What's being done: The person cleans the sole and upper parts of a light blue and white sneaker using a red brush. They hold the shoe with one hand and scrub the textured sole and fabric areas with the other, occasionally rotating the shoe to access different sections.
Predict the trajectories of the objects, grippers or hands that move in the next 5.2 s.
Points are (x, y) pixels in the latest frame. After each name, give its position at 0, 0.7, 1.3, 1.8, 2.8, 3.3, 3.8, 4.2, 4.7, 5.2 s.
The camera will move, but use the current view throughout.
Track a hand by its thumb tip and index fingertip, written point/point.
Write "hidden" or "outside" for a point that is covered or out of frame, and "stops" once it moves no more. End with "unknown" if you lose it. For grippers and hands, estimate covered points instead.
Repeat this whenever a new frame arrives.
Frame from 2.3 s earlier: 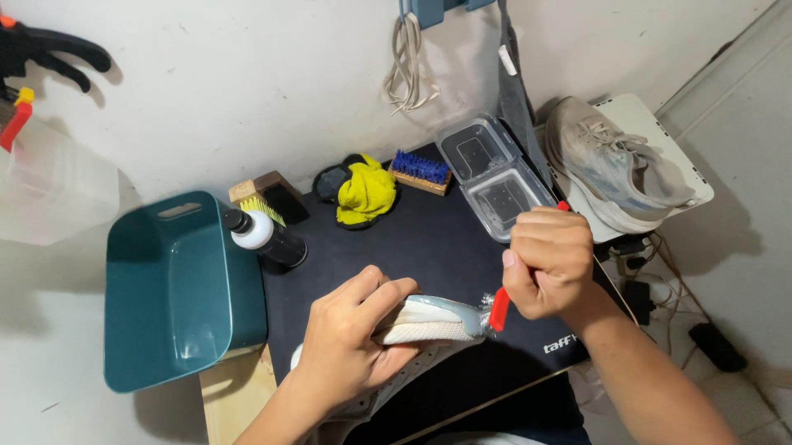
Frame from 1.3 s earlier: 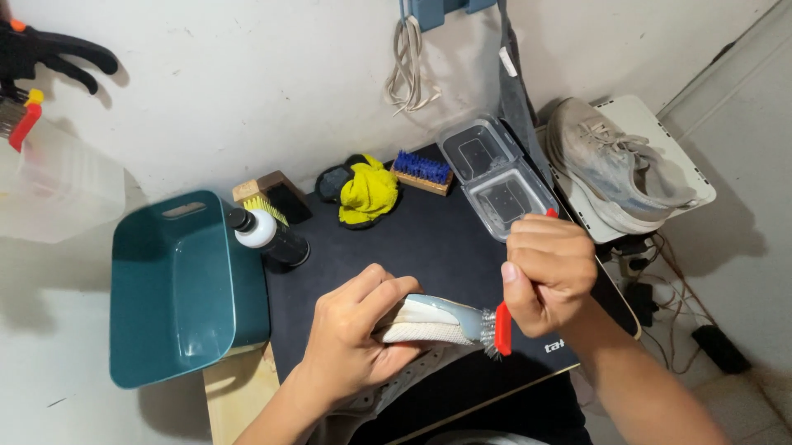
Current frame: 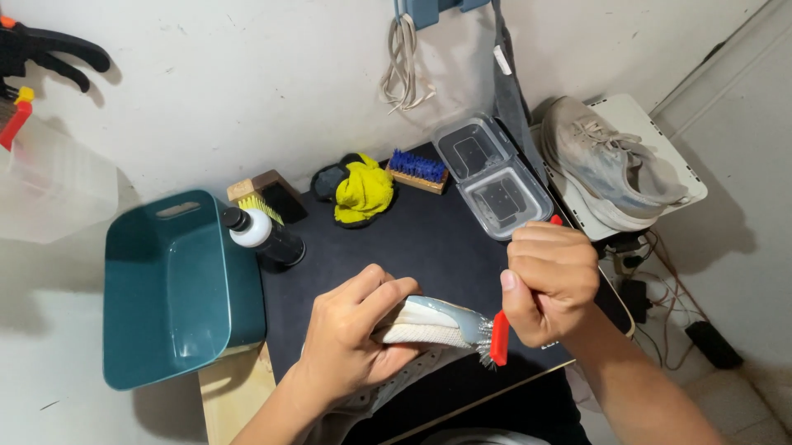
light blue and white sneaker: (416, 340) (416, 338) (408, 330) (403, 319) (406, 321) (411, 324) (392, 326) (396, 323) (330, 372) (305, 378)
small red long-handled brush: (505, 316) (501, 300) (493, 303) (488, 299) (490, 280) (491, 285) (520, 258) (551, 292) stops
left hand: (433, 330)/(418, 290) (421, 334)/(412, 292) (405, 315)/(406, 286) (423, 309)/(396, 273) (428, 311)/(400, 274) (432, 314)/(407, 276) (399, 319)/(382, 286) (378, 329)/(370, 290) (293, 381)/(292, 363) (282, 414)/(274, 359)
right hand: (506, 265)/(541, 298) (506, 252)/(536, 291) (508, 258)/(530, 297) (496, 253)/(523, 290) (509, 235)/(538, 281) (509, 239)/(549, 280) (525, 224)/(559, 273) (544, 288)/(545, 285) (493, 305)/(490, 306) (484, 305)/(496, 310)

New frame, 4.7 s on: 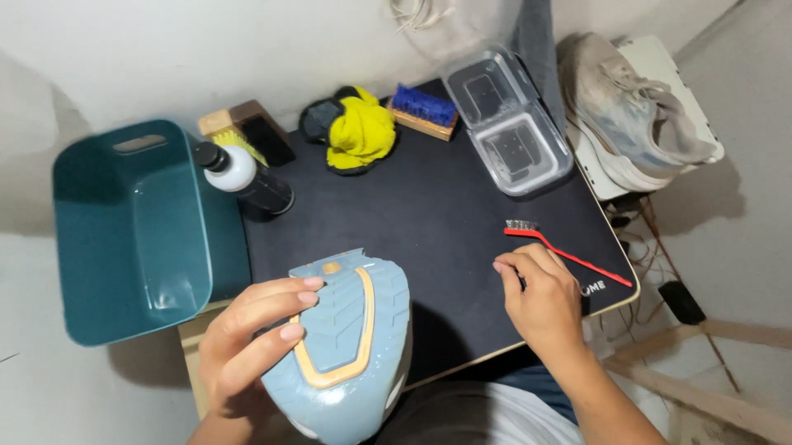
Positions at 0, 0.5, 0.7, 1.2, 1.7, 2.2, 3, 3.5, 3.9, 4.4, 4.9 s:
light blue and white sneaker: (340, 340) (314, 350) (303, 346) (290, 340) (253, 361) (168, 354) (169, 361) (188, 366) (368, 338) (464, 314) (431, 285)
left hand: (298, 351)/(295, 330) (288, 392)/(274, 327) (215, 391)/(263, 321) (246, 345)/(238, 324) (210, 373)/(212, 345) (101, 431)/(184, 351) (116, 423)/(172, 351) (159, 418)/(163, 332) (388, 375)/(321, 330) (445, 381)/(400, 245) (429, 302)/(398, 249)
right hand: (503, 262)/(500, 263) (491, 261)/(503, 267) (494, 269)/(500, 270) (517, 274)/(517, 287) (304, 125)/(317, 141) (224, 109)/(224, 101) (232, 115)/(229, 108) (296, 117)/(253, 105) (401, 420)/(427, 237) (599, 363)/(536, 225) (522, 282)/(557, 223)

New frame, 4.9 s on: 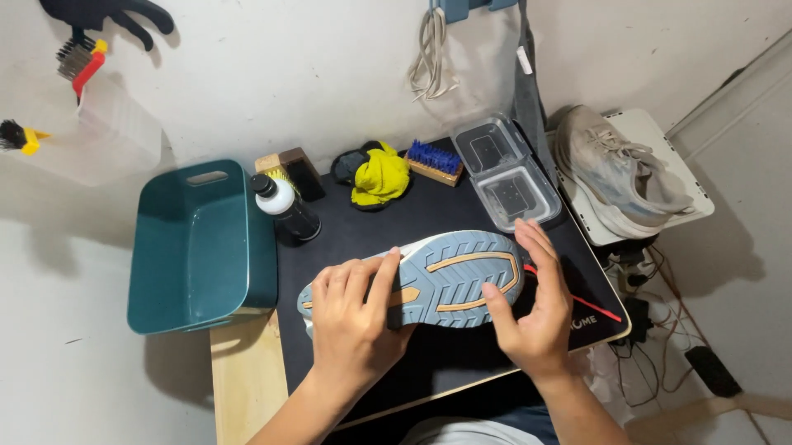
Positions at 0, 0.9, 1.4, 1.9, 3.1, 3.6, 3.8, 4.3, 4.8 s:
light blue and white sneaker: (418, 284) (398, 281) (397, 279) (399, 279) (398, 295) (388, 293) (386, 284) (390, 283) (393, 281)
small red long-handled brush: (577, 298) (577, 298) (577, 298) (577, 298) (575, 283) (575, 255) (566, 220) (558, 221) (564, 232)
left hand: (417, 302)/(391, 251) (420, 306)/(387, 237) (415, 307)/(389, 237) (411, 305)/(388, 238) (373, 347)/(358, 312) (370, 339)/(317, 286) (368, 331)/(316, 272) (372, 332)/(320, 271) (374, 331)/(324, 267)
right hand: (492, 283)/(519, 234) (423, 326)/(414, 312) (407, 333)/(409, 313) (395, 350)/(410, 316) (575, 283)/(577, 284) (573, 264)/(565, 247) (570, 226)/(556, 210) (568, 228)/(550, 209) (572, 233)/(563, 218)

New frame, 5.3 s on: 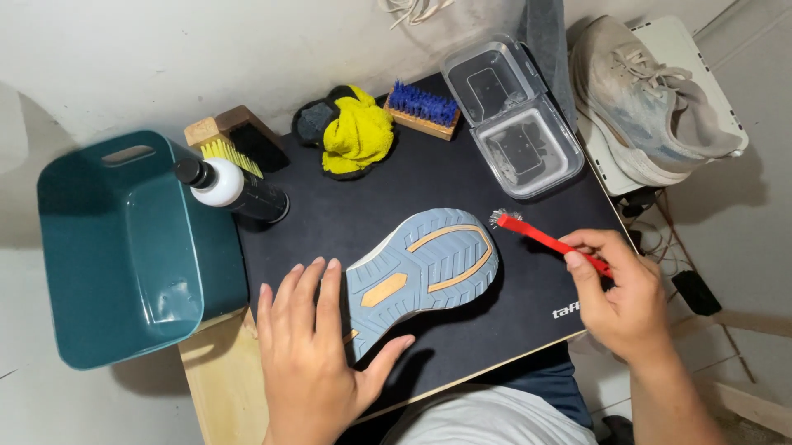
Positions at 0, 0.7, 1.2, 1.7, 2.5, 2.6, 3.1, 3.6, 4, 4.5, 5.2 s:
small red long-handled brush: (557, 245) (447, 288) (487, 306) (468, 281) (473, 258) (498, 273) (499, 267) (496, 247) (506, 258) (523, 273) (519, 287)
left hand: (408, 336)/(335, 268) (389, 324)/(350, 270) (388, 326)/(349, 270) (391, 320)/(354, 272) (391, 322)/(354, 271) (394, 324)/(353, 271) (394, 327)/(358, 272) (394, 328)/(359, 271) (394, 328)/(357, 269) (396, 331)/(362, 270) (397, 326)/(362, 273)
right hand: (574, 255)/(568, 243) (502, 329)/(444, 279) (549, 349)/(486, 291) (527, 314)/(466, 271) (528, 283)/(466, 247) (554, 309)/(490, 265) (570, 298)/(508, 262) (553, 267)/(504, 241) (555, 283)/(515, 253) (565, 310)/(528, 272) (567, 327)/(524, 285)

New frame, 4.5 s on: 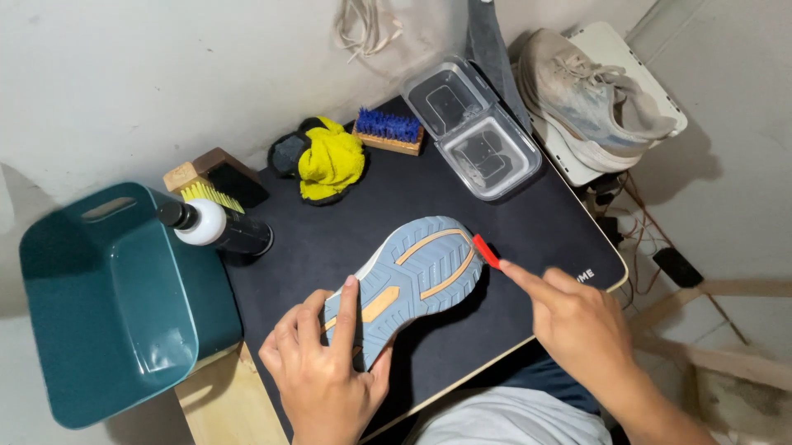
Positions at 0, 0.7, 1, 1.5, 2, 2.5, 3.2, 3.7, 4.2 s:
small red long-handled brush: (500, 266) (497, 278) (499, 291) (501, 280) (495, 291) (490, 277) (519, 289) (498, 291) (490, 253)
right hand: (545, 295)/(506, 264) (549, 311)/(503, 277) (542, 332)/(506, 292) (539, 316)/(497, 273) (535, 337)/(493, 284) (530, 314)/(496, 277) (556, 310)/(522, 282) (509, 295)/(496, 288) (503, 263)/(492, 247)

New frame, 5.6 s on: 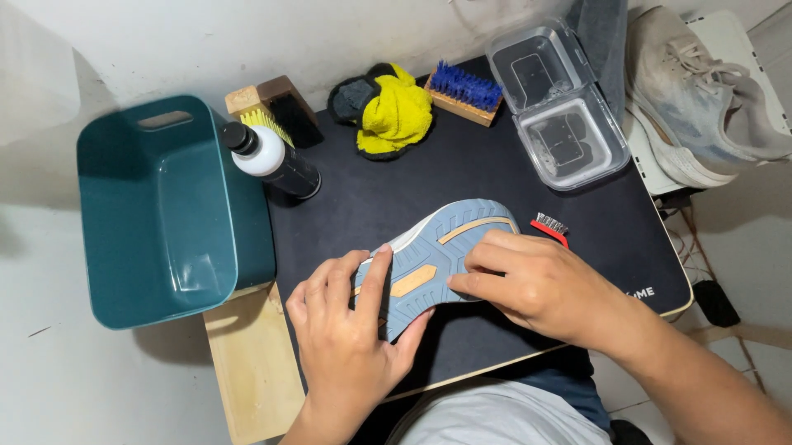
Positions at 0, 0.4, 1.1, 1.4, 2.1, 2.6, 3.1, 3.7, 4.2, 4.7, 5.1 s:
light blue and white sneaker: (415, 276) (414, 277) (411, 280) (402, 281) (357, 258) (356, 260) (397, 284) (411, 299) (414, 319) (417, 303) (424, 296)
small red long-handled brush: (564, 242) (564, 242) (564, 242) (564, 242) (564, 242) (564, 242) (564, 242) (584, 275) (448, 359) (446, 321) (466, 309)
left hand: (432, 305)/(383, 253) (431, 307)/(382, 254) (434, 308)/(382, 256) (423, 311)/(374, 260) (374, 255)/(362, 251) (362, 256)/(362, 249) (415, 317)/(367, 262) (393, 358)/(322, 292) (395, 370)/(329, 326) (397, 351)/(337, 307) (396, 350)/(342, 303)
right hand: (471, 281)/(453, 284) (466, 282)/(465, 288) (453, 276)/(471, 280) (356, 132)/(353, 142) (229, 80)/(228, 92) (222, 71)/(224, 75) (494, 233)/(517, 235) (600, 286)/(595, 281) (437, 344)/(495, 370) (428, 318)/(498, 327) (458, 285)/(517, 313)

